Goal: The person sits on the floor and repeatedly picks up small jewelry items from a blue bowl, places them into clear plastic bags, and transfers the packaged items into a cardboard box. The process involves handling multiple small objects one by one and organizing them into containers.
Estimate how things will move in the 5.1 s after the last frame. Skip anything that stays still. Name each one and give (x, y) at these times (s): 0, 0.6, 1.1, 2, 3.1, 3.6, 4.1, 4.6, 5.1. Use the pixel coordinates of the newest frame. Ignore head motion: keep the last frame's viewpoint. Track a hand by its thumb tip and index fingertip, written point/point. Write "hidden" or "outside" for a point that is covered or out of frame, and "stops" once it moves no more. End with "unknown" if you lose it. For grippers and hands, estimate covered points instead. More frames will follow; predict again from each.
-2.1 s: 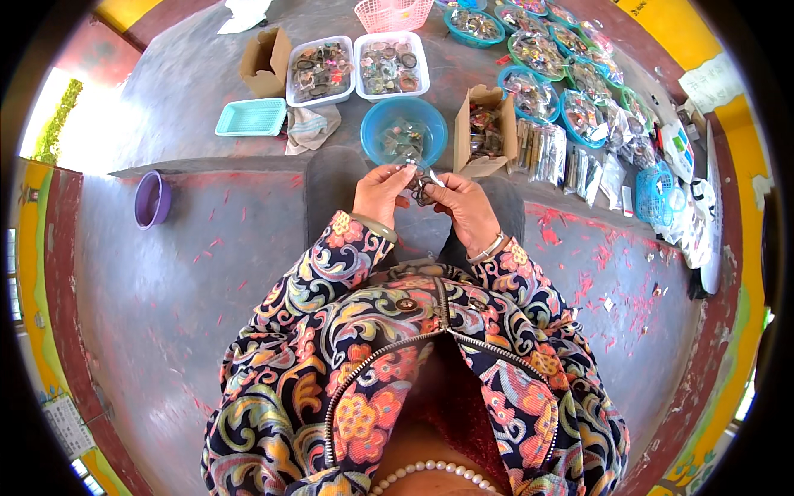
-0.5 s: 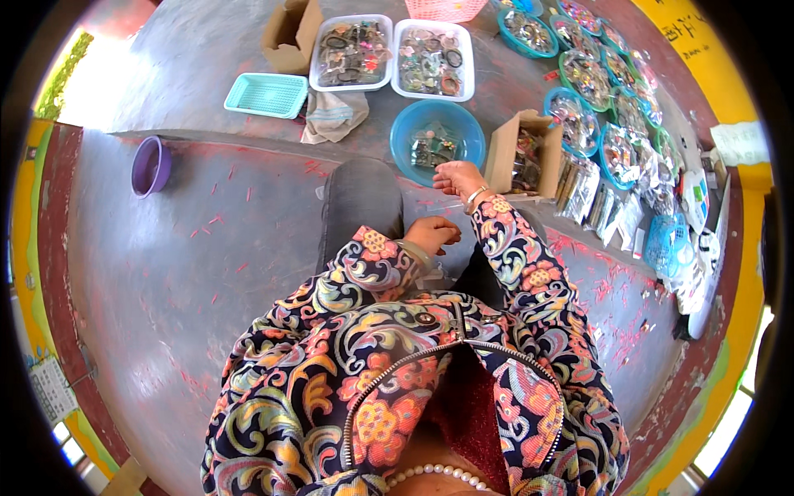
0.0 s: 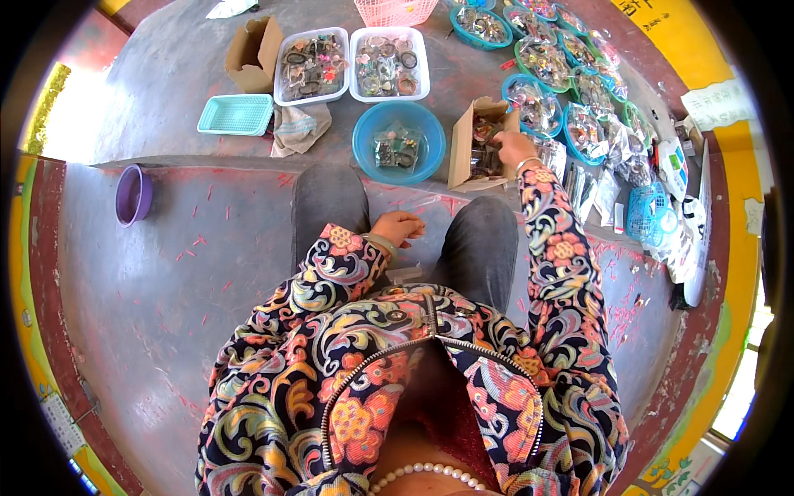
clear packet with black loops and red ornament: hidden hidden (474, 153) (405, 214) (428, 228) (423, 227) (423, 235) (420, 240) (415, 238)
left hand: (419, 221)/(421, 225) (418, 223)/(419, 227) (412, 207)/(415, 206) (401, 209)/(399, 201) (419, 226)/(423, 219) (420, 218)/(424, 212) (423, 228)/(425, 226) (425, 239)/(423, 233) (422, 233)/(418, 228)
right hand: (505, 145)/(498, 139) (501, 147)/(498, 146) (481, 167)/(478, 164) (419, 219)/(417, 209) (443, 220)/(438, 202) (434, 214)/(431, 210) (432, 219)/(430, 215) (434, 227)/(431, 220) (430, 227)/(425, 215)

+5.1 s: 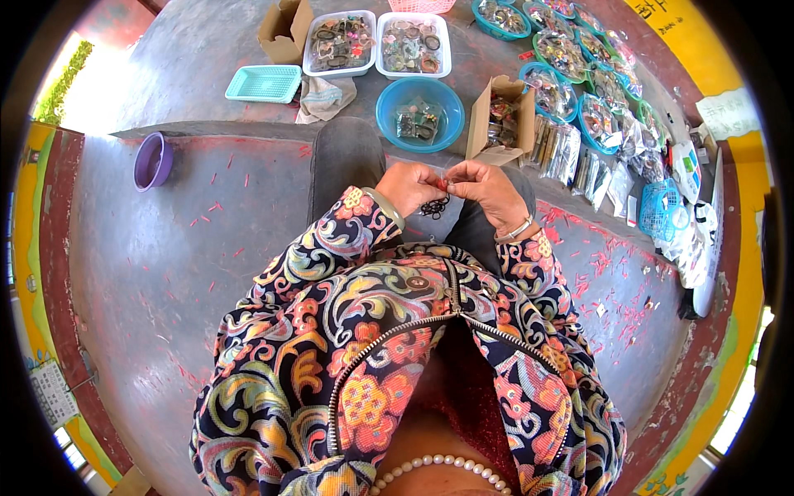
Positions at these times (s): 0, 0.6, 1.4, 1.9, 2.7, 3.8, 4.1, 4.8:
clear packet with black loops and red ornament: (437, 200) (437, 197) (436, 191) (435, 183) (439, 185) (432, 191) (423, 181) (423, 172)
left hand: (444, 194)/(440, 191) (444, 185)/(442, 189) (439, 179)/(437, 178) (436, 174)/(439, 175) (443, 185)/(445, 180) (442, 183)/(448, 182) (430, 162)/(433, 167) (414, 160)/(420, 161)
right hand: (453, 188)/(448, 177) (455, 178)/(450, 178) (460, 166)/(452, 171) (455, 168)/(450, 171) (454, 176)/(453, 171) (456, 165)/(450, 167) (458, 157)/(453, 160) (435, 179)/(431, 185)

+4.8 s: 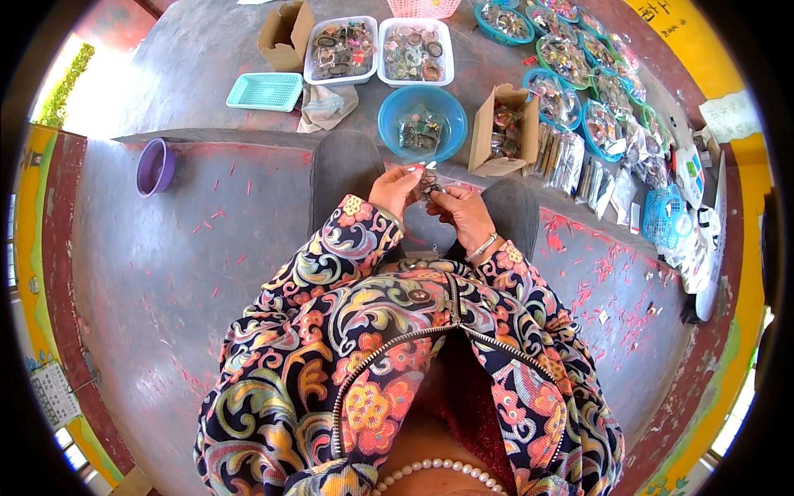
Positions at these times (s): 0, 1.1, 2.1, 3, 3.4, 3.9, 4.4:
clear packet with lilac ornament: hidden hidden (508, 142) (423, 184) (432, 186) (436, 196) (434, 197)
left hand: (417, 172)/(423, 172) (440, 209)/(444, 213) (439, 208)/(440, 211) (420, 172)/(427, 173) (421, 172)/(429, 175) (431, 182)/(439, 186) (428, 182)/(437, 191)
right hand: (437, 192)/(434, 197) (464, 114)/(459, 114) (520, 132)/(519, 131) (440, 195)/(437, 199) (446, 192)/(443, 198) (449, 185)/(445, 183) (445, 187)/(443, 188)

